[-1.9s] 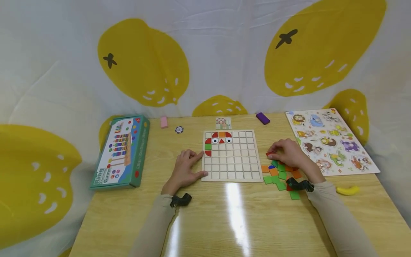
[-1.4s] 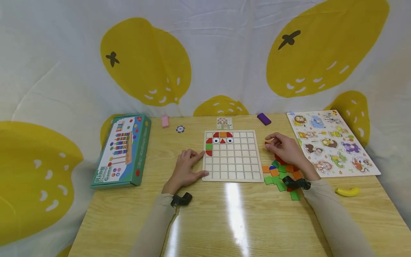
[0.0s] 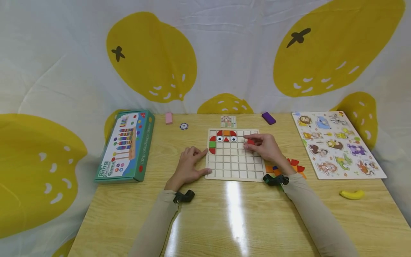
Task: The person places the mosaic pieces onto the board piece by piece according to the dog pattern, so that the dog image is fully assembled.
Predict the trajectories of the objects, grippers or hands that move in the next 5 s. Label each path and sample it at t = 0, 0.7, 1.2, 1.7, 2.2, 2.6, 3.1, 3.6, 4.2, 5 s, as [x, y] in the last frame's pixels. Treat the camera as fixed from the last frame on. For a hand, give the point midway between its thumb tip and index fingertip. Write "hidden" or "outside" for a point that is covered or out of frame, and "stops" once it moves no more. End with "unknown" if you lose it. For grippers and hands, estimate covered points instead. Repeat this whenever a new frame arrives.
red quarter-circle tile: [250, 141] [251, 135] [267, 137] [254, 140] [235, 142] [234, 145] stops
red quarter-circle tile: [282, 158] [282, 158] [282, 158] [282, 158] [282, 158] [282, 158] [282, 158] [282, 158] [275, 145] [237, 146]
right hand: [244, 142] [247, 134] [266, 135] [252, 140] [233, 143] [233, 146] [252, 142] [284, 160] [277, 146] [238, 146]

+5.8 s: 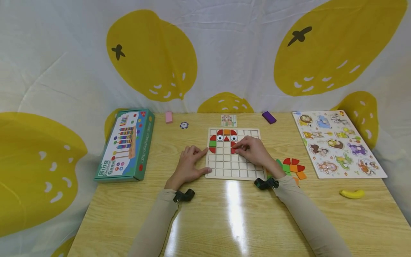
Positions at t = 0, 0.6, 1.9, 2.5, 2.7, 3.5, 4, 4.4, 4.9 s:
red quarter-circle tile: [287, 161] [287, 161] [277, 146] [235, 139] [226, 141] [220, 144] stops
right hand: [235, 150] [236, 151] [278, 147] [235, 139] [227, 141] [221, 145] [269, 150] [296, 164] [288, 155]

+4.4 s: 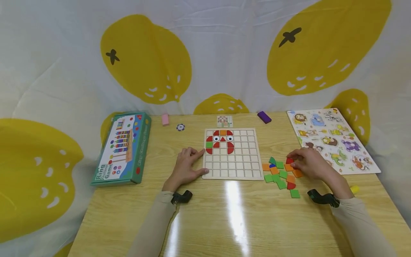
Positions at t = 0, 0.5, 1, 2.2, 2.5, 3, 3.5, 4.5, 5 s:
red quarter-circle tile: [290, 161] [284, 154] [252, 139] [216, 149] stops
orange square tile: [289, 168] [289, 168] [289, 168] [289, 168] [289, 168] hidden hidden [285, 153] [237, 145]
green square tile: [280, 165] [280, 165] [280, 165] [280, 165] [280, 165] [280, 164] [280, 164] [279, 154] [280, 155]
right hand: [291, 162] [283, 154] [251, 140] [215, 152] [216, 152] [238, 150] [281, 165] [283, 153] [239, 146]

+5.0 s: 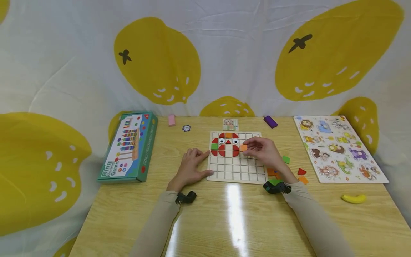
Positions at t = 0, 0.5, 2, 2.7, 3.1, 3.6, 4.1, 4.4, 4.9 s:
orange square tile: [243, 148] [229, 153] stops
green square tile: [286, 160] [286, 160] [285, 156] [232, 158] [228, 161] stops
green square tile: [288, 180] [288, 180] [288, 180] [288, 180] [288, 180] [288, 180] [289, 179] [289, 179] [252, 161]
right hand: [245, 149] [228, 155] [283, 153] [231, 161] [228, 164] [233, 160] [286, 174] [291, 179] [252, 163]

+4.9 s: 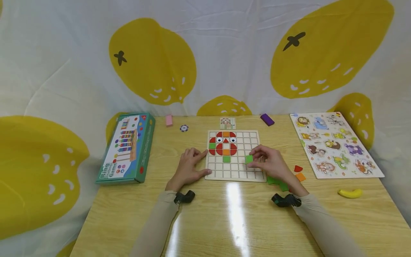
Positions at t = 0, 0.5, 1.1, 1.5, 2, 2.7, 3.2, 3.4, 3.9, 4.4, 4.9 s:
green square tile: [249, 159] [226, 167] stops
green square tile: [279, 181] [279, 181] [278, 180] [278, 180] [278, 179] [238, 167] [227, 173] stops
orange square tile: [277, 172] [277, 172] [277, 172] [277, 172] [277, 172] [277, 172] [277, 172] [277, 172] [278, 172] [279, 172] [253, 154]
right hand: [250, 162] [226, 170] [234, 166] [276, 181] [275, 183] [240, 169] [227, 176] [227, 176] [274, 172] [278, 176] [252, 156]

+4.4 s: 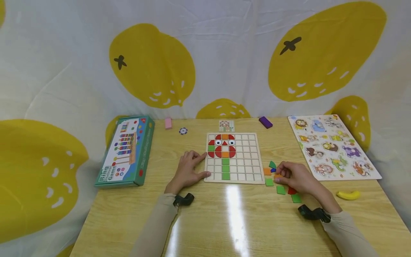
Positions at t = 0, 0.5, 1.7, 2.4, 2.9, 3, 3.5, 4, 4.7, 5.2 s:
orange square tile: [278, 174] [251, 156] [232, 161] stops
orange square tile: [267, 171] [267, 171] hidden [269, 160] [238, 164] [236, 166] [233, 168] stops
orange square tile: [292, 183] [292, 183] [292, 183] [292, 183] [292, 183] [292, 183] [292, 183] [292, 183] [286, 173] [244, 160]
right hand: [277, 178] [251, 158] [257, 166] [267, 160] [239, 166] [236, 169] [237, 169] [275, 170] [286, 172] [246, 160]

